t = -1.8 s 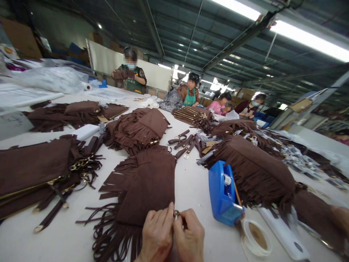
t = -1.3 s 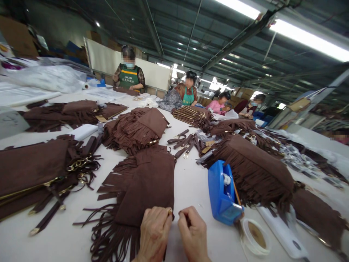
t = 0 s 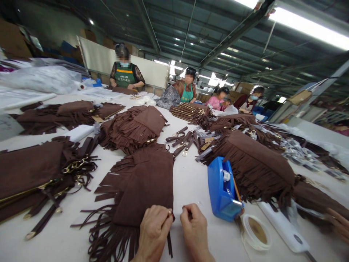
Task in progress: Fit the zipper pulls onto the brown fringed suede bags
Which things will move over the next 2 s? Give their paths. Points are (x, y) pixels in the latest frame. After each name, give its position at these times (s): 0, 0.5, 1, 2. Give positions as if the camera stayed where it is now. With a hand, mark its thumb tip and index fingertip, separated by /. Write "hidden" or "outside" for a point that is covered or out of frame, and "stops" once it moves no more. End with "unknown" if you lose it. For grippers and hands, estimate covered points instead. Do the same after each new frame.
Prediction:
brown fringed suede bag: (141, 195) (137, 193) (120, 197) hidden
left hand: (169, 215)/(171, 219) (137, 226)/(135, 229) (87, 241)/(86, 245) unknown
right hand: (186, 209)/(182, 215) (194, 214)/(192, 218) (193, 215)/(192, 209) (186, 218)/(183, 223)

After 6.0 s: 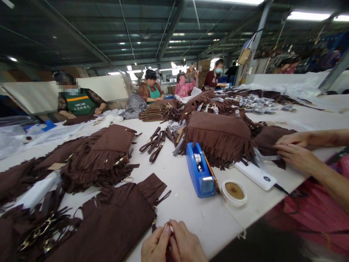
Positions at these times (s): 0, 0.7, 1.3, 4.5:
brown fringed suede bag: (110, 231) (111, 232) (104, 232) (108, 246)
small metal ring: (171, 229) (173, 220) (158, 203) hidden
brown strap with gold clasp: hidden hidden (155, 254) outside
left hand: (170, 225)/(170, 243) (158, 220)/(155, 215) (143, 215)/(145, 215) outside/(117, 258)
right hand: (172, 236)/(168, 223) (179, 225)/(173, 225) (165, 209)/(161, 210) outside

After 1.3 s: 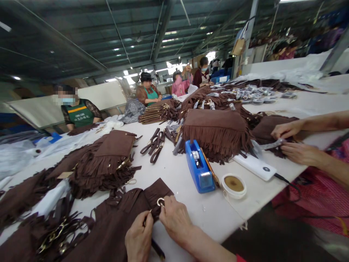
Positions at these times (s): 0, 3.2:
brown fringed suede bag: (112, 231) (115, 244)
brown strap with gold clasp: (156, 247) outside
left hand: (147, 214)/(149, 214) outside/(125, 255)
right hand: (167, 207)/(163, 208) outside

